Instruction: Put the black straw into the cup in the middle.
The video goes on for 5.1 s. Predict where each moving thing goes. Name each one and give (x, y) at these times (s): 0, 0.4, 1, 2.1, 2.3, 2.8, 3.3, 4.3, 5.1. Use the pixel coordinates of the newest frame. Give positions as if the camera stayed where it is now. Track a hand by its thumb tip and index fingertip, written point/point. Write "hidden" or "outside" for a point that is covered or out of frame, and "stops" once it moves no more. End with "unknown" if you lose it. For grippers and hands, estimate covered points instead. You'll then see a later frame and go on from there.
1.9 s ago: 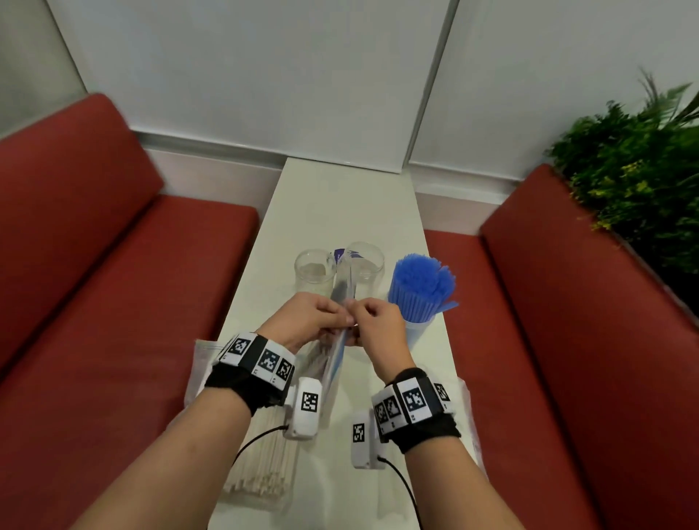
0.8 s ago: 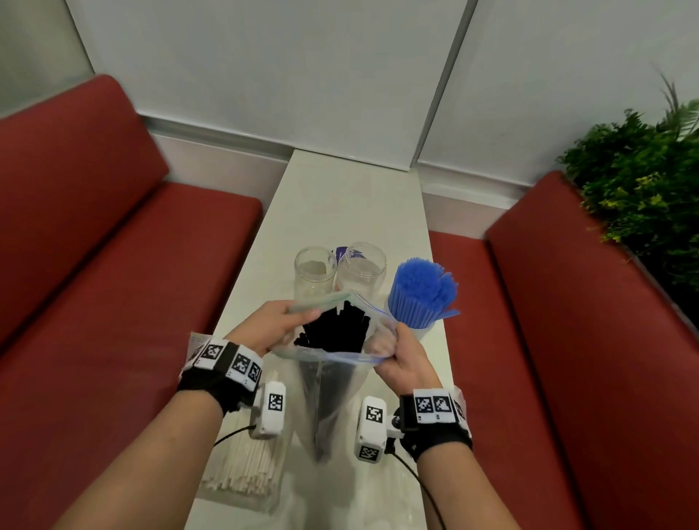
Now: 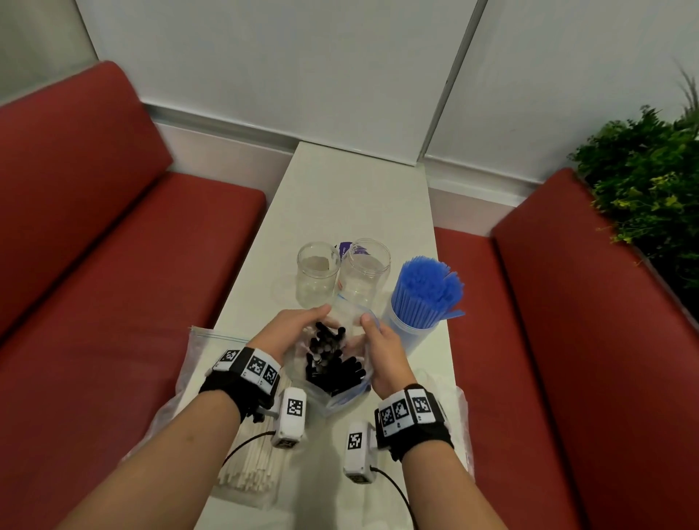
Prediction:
clear zip bag of black straws: (332, 366) (335, 362) (335, 338) (338, 352) (339, 350) (339, 350) (328, 369) (321, 375) (325, 376)
left hand: (332, 305)/(337, 322) (325, 316)/(322, 336) (307, 357)/(325, 335) (323, 379)/(320, 333) (333, 382)/(328, 306) (325, 379)/(326, 319) (303, 391)/(310, 375) (246, 377)/(254, 374) (252, 374)/(264, 365)
right hand: (361, 317)/(349, 322) (366, 334)/(362, 334) (352, 352)/(355, 323) (337, 391)/(378, 319) (327, 387)/(369, 316) (323, 375)/(377, 313) (325, 373)/(335, 337) (328, 382)/(322, 369) (315, 391)/(307, 374)

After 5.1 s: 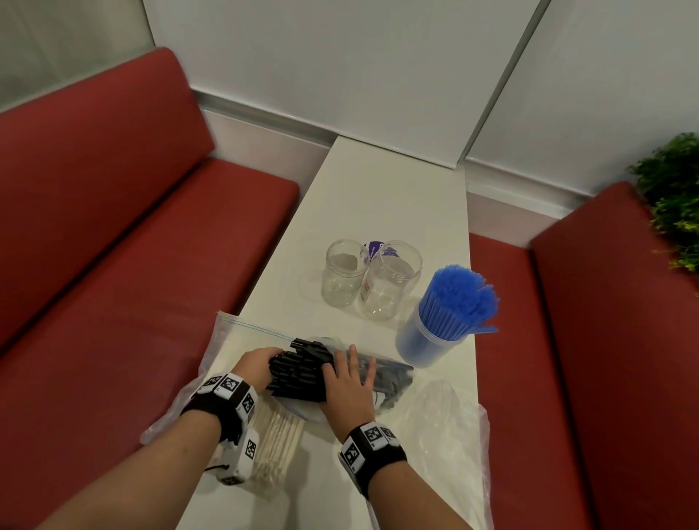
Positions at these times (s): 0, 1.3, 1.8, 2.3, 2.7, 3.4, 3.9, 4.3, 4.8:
bunch of black straws: hidden (368, 274) (399, 276) (385, 292) (389, 241) (393, 270) (387, 279) stops
left hand: (273, 366)/(285, 358) (310, 297)/(323, 311) (374, 310)/(396, 317) (379, 314)/(380, 333) (355, 286)/(363, 296) (297, 332)/(292, 338) (284, 349)/(277, 358) (276, 365)/(282, 369) (271, 344)/(284, 354)
right hand: (332, 390)/(326, 372) (355, 263)/(359, 258) (370, 266)/(387, 253) (357, 286)/(372, 280) (370, 212)/(386, 218) (393, 238)/(402, 229) (326, 308)/(319, 291) (308, 383)/(305, 367) (300, 366)/(298, 352)

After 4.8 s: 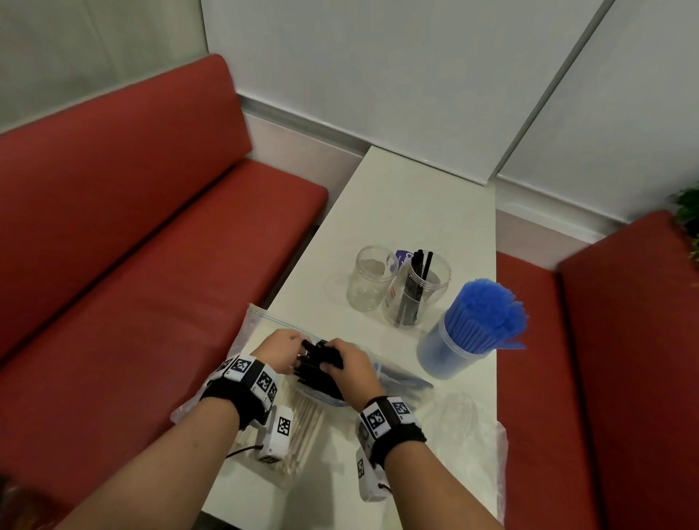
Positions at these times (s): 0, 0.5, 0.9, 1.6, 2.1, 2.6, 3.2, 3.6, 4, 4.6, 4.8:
bunch of black straws: hidden (321, 359) (322, 353) (385, 307) (416, 288) (456, 268) (443, 278) (432, 290) (445, 279) (471, 240) (478, 219)
left hand: (300, 339)/(311, 350) (313, 350)/(319, 353) (314, 343)/(325, 342) (316, 320)/(326, 322) (400, 312)/(414, 324) (433, 304)/(448, 318) (423, 308)/(431, 320) (418, 317)/(425, 332) (419, 304)/(419, 315) (375, 290)/(388, 307) (356, 312)/(356, 320)
right hand: (326, 363)/(324, 349) (318, 358)/(315, 342) (319, 347)/(314, 330) (385, 271)/(389, 264) (422, 248)/(447, 225) (427, 251)/(443, 244) (420, 257)/(438, 245) (412, 270)/(422, 262) (426, 255)/(443, 250) (453, 215)/(467, 219) (471, 192)/(482, 197)

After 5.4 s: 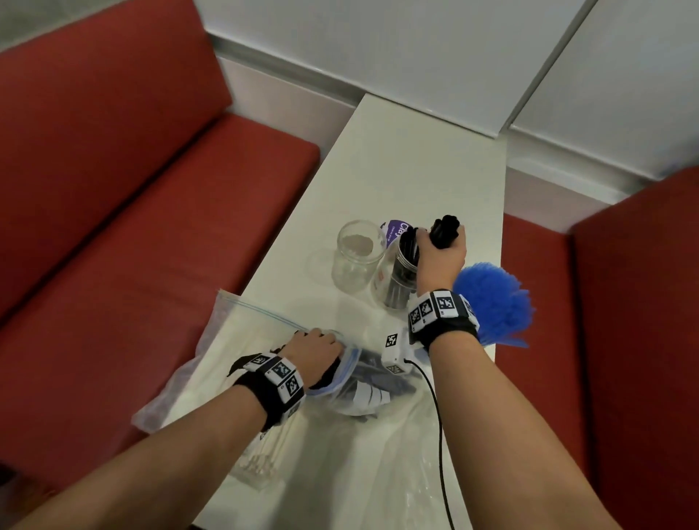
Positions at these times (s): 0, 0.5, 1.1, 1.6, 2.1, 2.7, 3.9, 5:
bunch of black straws: (421, 259) (403, 272) (403, 272) hidden hidden hidden hidden hidden
bunch of black straws: hidden hidden hidden (352, 325) (426, 244) (424, 248) (456, 207) (401, 260)
left hand: (332, 360)/(337, 344) (319, 355)/(317, 348) (315, 317)/(311, 325) (434, 286)/(385, 300) (387, 284)/(415, 299) (397, 260)/(414, 283) (347, 362)/(349, 348) (327, 360)/(314, 364)
right hand: (422, 229)/(433, 227) (423, 232)/(438, 222) (311, 345)/(310, 327) (322, 298)/(324, 304) (371, 231)/(388, 249) (371, 246)/(391, 251) (448, 169)/(456, 180) (420, 219)/(413, 216)

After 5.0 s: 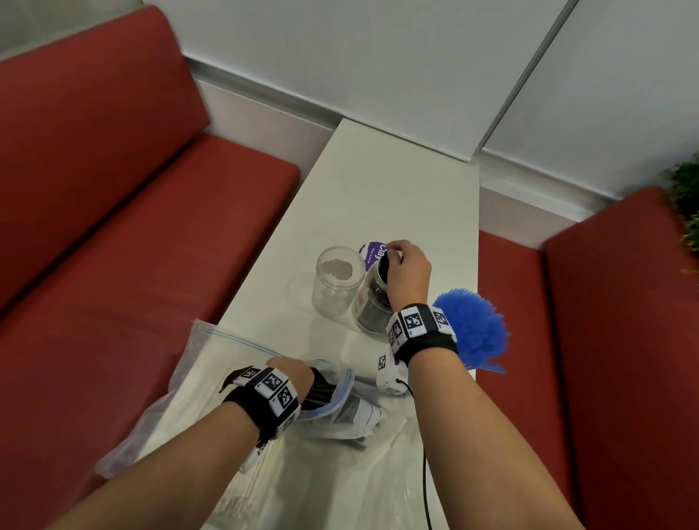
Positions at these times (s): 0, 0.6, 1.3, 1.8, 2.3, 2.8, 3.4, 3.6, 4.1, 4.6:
bunch of black straws: (380, 286) (392, 295) hidden hidden hidden hidden hidden hidden hidden hidden
bunch of black straws: hidden hidden (324, 369) (373, 321) (368, 285) (386, 293) (436, 233) (441, 226) (424, 239) (404, 267)
left hand: (308, 390)/(295, 394) (302, 371)/(303, 364) (361, 320)/(328, 336) (304, 276)/(323, 295) (342, 300)/(366, 306) (343, 315)/(357, 329) (325, 395)/(328, 390) (327, 398)/(327, 395) (323, 409)/(321, 396) (312, 400)/(308, 393)
right hand: (398, 247)/(391, 243) (320, 365)/(305, 332) (299, 362)/(308, 363) (336, 281)/(341, 290) (320, 274)/(335, 275) (359, 250)/(364, 266) (422, 209)/(430, 219) (430, 198)/(438, 209) (405, 222)/(419, 217) (422, 226)/(426, 219)

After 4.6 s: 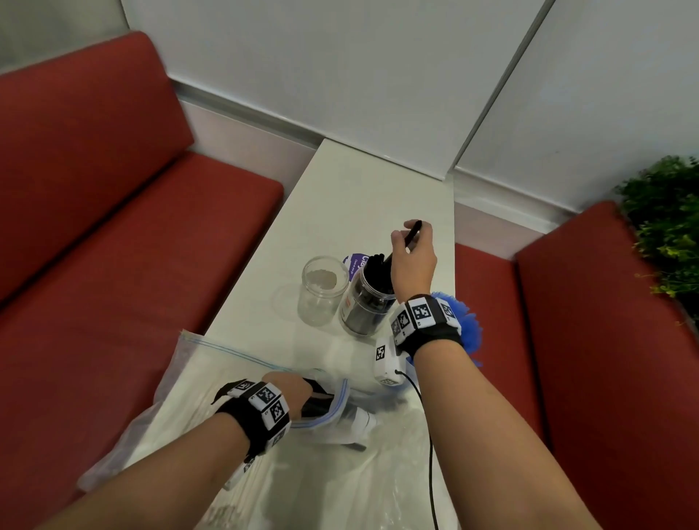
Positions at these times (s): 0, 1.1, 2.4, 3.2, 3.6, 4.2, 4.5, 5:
bunch of black straws: (384, 270) (385, 314) hidden hidden hidden hidden hidden hidden
bunch of black straws: hidden (312, 349) (379, 287) (412, 231) (407, 240) (401, 251) (407, 250) (406, 255)
left hand: (300, 405)/(295, 399) (381, 305)/(348, 320) (328, 333)/(338, 347) (323, 391)/(313, 393) (321, 400)/(317, 393) (322, 404)/(317, 399) (323, 406)/(311, 405) (315, 403)/(308, 404)
right hand: (400, 234)/(404, 228) (279, 344)/(299, 359) (363, 242)/(366, 268) (400, 193)/(408, 211) (394, 209)/(403, 225) (402, 216)/(394, 232) (417, 210)/(406, 214) (399, 230)/(407, 226)

